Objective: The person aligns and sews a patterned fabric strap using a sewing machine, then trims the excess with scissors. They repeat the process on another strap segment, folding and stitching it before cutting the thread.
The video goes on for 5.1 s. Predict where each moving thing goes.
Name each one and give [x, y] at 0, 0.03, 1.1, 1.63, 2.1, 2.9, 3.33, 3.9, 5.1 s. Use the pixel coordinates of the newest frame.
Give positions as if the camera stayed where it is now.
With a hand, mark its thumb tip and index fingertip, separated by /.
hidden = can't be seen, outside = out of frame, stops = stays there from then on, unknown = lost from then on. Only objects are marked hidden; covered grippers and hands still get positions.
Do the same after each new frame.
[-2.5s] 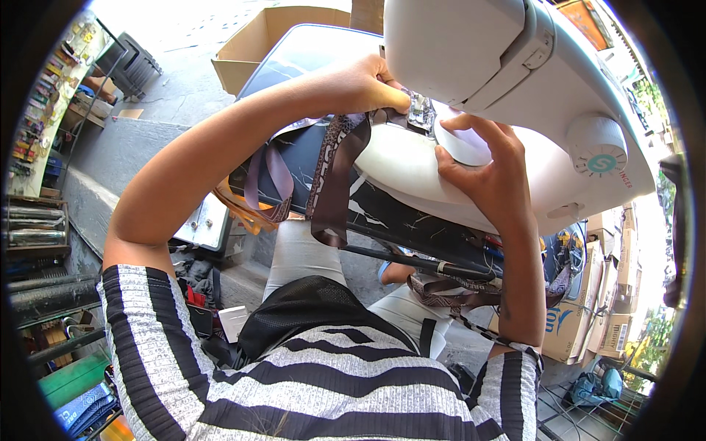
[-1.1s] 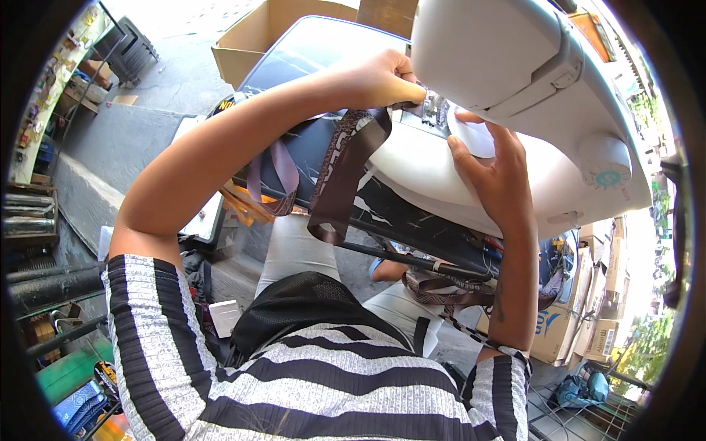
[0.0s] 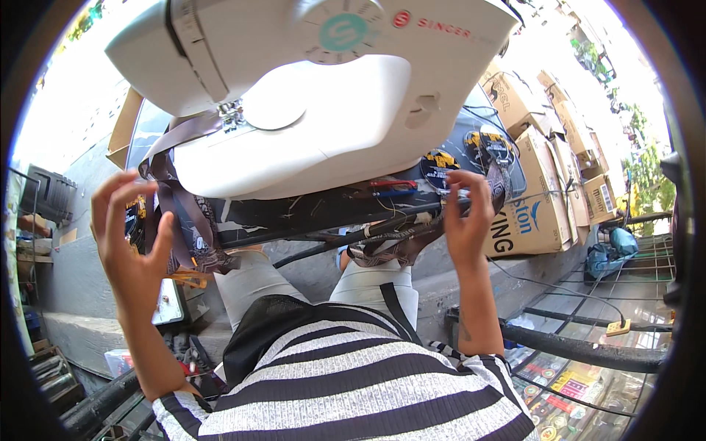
brown patterned lanyard with black and gold round medal: [425, 232] [425, 232] [422, 269] [348, 283] [342, 285] [331, 274] [338, 270] [342, 269] [331, 280]
red and blue thread snips: [390, 185] [390, 185] [390, 185] [390, 185] [405, 186] [376, 240] [391, 234] [399, 231] [397, 281]
left hand: [164, 218]/[154, 194] [176, 226]/[168, 206] [420, 290]/[423, 259] [348, 307]/[343, 279] [348, 309]/[347, 252] [336, 305]/[342, 292] [338, 300]/[333, 281] [334, 309]/[335, 294] [327, 330]/[343, 318]
right hand: [453, 191]/[453, 178] [458, 191]/[458, 179] [441, 264]/[432, 253] [403, 201]/[398, 175] [417, 200]/[418, 179] [348, 268]/[337, 266] [347, 265]/[358, 264] [352, 263]/[364, 264] [381, 297]/[375, 256]

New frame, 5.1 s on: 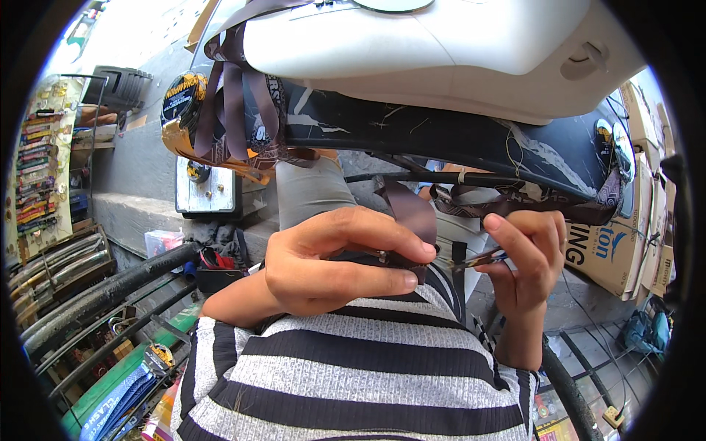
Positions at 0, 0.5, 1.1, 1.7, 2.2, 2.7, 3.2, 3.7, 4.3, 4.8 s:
brown patterned lanyard with black and gold round medal: [414, 226] [415, 230] [415, 234] [419, 237] [418, 237] [420, 238] [419, 237] [425, 243] [434, 246] [410, 257]
red and blue thread snips: [488, 258] [476, 266] [469, 272] [467, 278] [467, 279] [464, 281] [465, 281] [465, 287] [478, 235] [557, 168]
left hand: [383, 289]/[410, 283] [384, 297]/[409, 289] [393, 295]/[401, 290] [383, 295]/[412, 296] [384, 295]/[414, 296] [384, 298]/[412, 297] [391, 313]/[410, 302] [398, 320]/[414, 307] [402, 278]/[421, 283] [382, 247]/[390, 246]
right hand: [462, 269]/[478, 217] [457, 264]/[463, 240] [460, 275]/[469, 243] [464, 273]/[465, 257] [459, 274]/[468, 255] [461, 275]/[462, 260] [457, 277]/[462, 256] [461, 277]/[464, 264] [464, 254]/[470, 231] [555, 182]/[554, 151]

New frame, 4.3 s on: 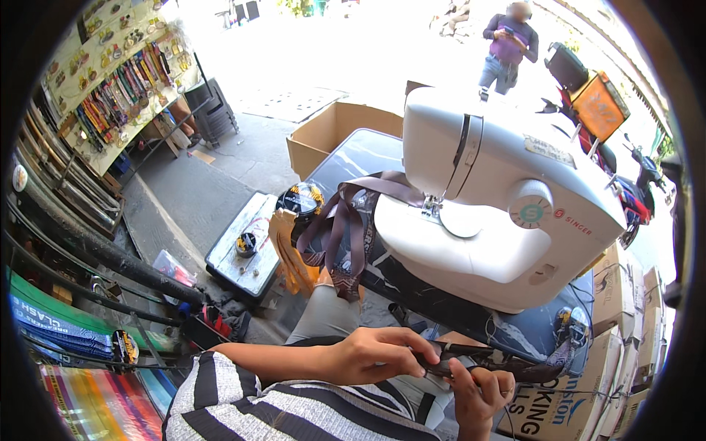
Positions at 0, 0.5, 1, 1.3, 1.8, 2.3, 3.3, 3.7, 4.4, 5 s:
brown patterned lanyard with black and gold round medal: [435, 358] [420, 361] [417, 371] [406, 383] [410, 384] [412, 369] [413, 387] [412, 378] [419, 391] [430, 386]
red and blue thread snips: [452, 375] [517, 341] [492, 355] [476, 364] [447, 376] [444, 375] [443, 378] [449, 384] [459, 388] [471, 371]
left hand: [410, 374]/[423, 375] [406, 354]/[413, 352] [406, 366]/[412, 363] [403, 382]/[410, 379] [403, 384]/[407, 380] [410, 378]/[404, 371] [413, 375]/[404, 386] [405, 393]/[396, 382] [402, 397]/[413, 396] [403, 397]/[419, 399]
right hand: [443, 378]/[451, 363] [511, 343]/[516, 327] [417, 371]/[420, 336] [411, 388]/[410, 356] [413, 380]/[414, 384] [415, 368]/[413, 375] [422, 378]/[417, 383] [414, 387]/[416, 386] [420, 395]/[427, 385] [435, 370]/[437, 369]

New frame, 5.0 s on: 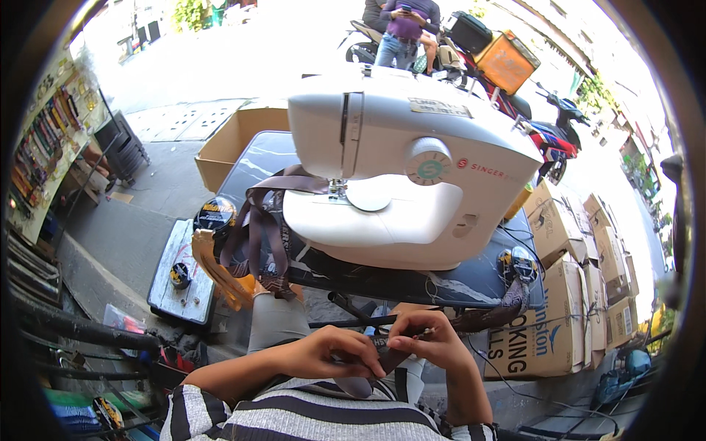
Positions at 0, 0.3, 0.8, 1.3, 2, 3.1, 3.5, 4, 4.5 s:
brown patterned lanyard with black and gold round medal: [389, 359] [386, 357] [387, 349] [382, 348] [387, 313] [355, 319] [333, 321] [346, 337] [372, 346]
red and blue thread snips: [425, 334] [416, 328] [418, 320] [417, 319] [418, 303] [398, 358] [379, 380] [402, 335] [427, 316]
left hand: [367, 377]/[384, 375] [365, 377]/[377, 371] [362, 372]/[373, 364] [358, 372]/[370, 361] [369, 343]/[379, 327] [351, 344]/[363, 326] [319, 318]/[314, 299] [338, 331]/[356, 310] [357, 375]/[360, 330]
right hand: [388, 343]/[391, 342] [386, 339]/[383, 336] [389, 324]/[384, 324] [388, 319]/[385, 320] [399, 307]/[406, 286] [352, 360]/[365, 334] [338, 376]/[348, 347] [363, 333]/[371, 320] [389, 316]/[394, 313]

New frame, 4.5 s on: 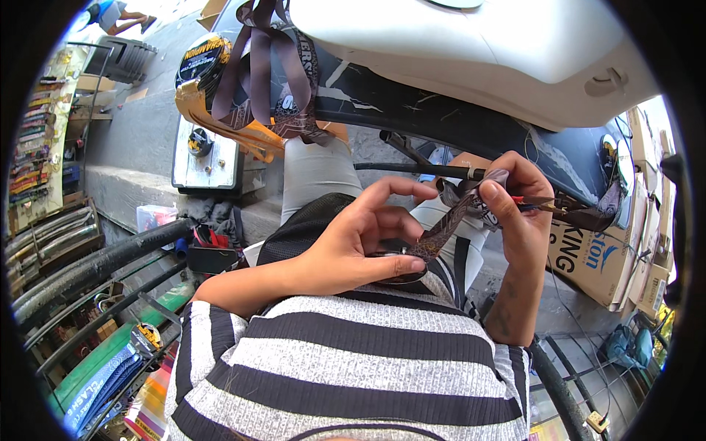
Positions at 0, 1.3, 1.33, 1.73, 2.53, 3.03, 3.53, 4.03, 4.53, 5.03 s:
brown patterned lanyard with black and gold round medal: [443, 229] [432, 206] [432, 206] [432, 201] [434, 203] [434, 202] [436, 200] [437, 198] [428, 195] [434, 193]
red and blue thread snips: [534, 204] [468, 222] [468, 222] [463, 220] [467, 221] [463, 220] [468, 218] [463, 218] [447, 214] [455, 210]
left hand: [416, 271]/[427, 196] [417, 234]/[439, 164] [417, 234]/[440, 164] [416, 235]/[438, 162] [419, 238]/[443, 166] [420, 238]/[445, 166] [421, 236]/[446, 163] [420, 233]/[441, 148] [412, 228]/[432, 149] [418, 226]/[441, 146]
right hand: [479, 187]/[484, 183] [447, 237]/[464, 196] [446, 237]/[463, 196] [444, 232]/[458, 196] [445, 235]/[463, 198] [442, 231]/[456, 198] [448, 232]/[468, 194] [443, 230]/[460, 194] [441, 228]/[453, 195] [443, 224]/[458, 197]

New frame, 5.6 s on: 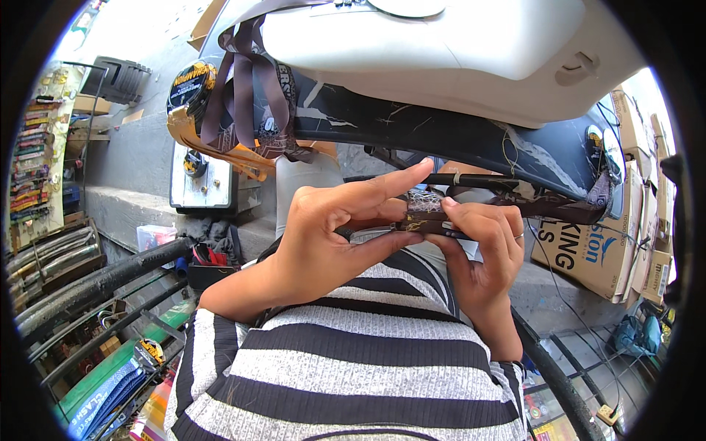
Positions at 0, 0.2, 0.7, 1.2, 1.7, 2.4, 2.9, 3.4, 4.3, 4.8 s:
red and blue thread snips: [447, 226] [442, 221] [444, 216] [445, 219] [443, 220] [446, 224] [461, 232] [524, 192] [549, 149] hidden
left hand: [401, 239]/[416, 168] [403, 239]/[418, 167] [407, 239]/[422, 159] [410, 238]/[424, 190] [412, 240]/[428, 193] [415, 241]/[431, 192] [419, 240]/[435, 194] [407, 230]/[420, 176] [412, 239]/[422, 160] [384, 194]/[424, 195]
right hand: [428, 236]/[443, 201] [428, 234]/[443, 201] [429, 231]/[443, 206] [428, 237]/[447, 200] [432, 234]/[447, 205] [434, 239]/[450, 205] [441, 224]/[454, 206] [503, 194]/[524, 168] [429, 229]/[430, 165] [498, 200]/[459, 173]

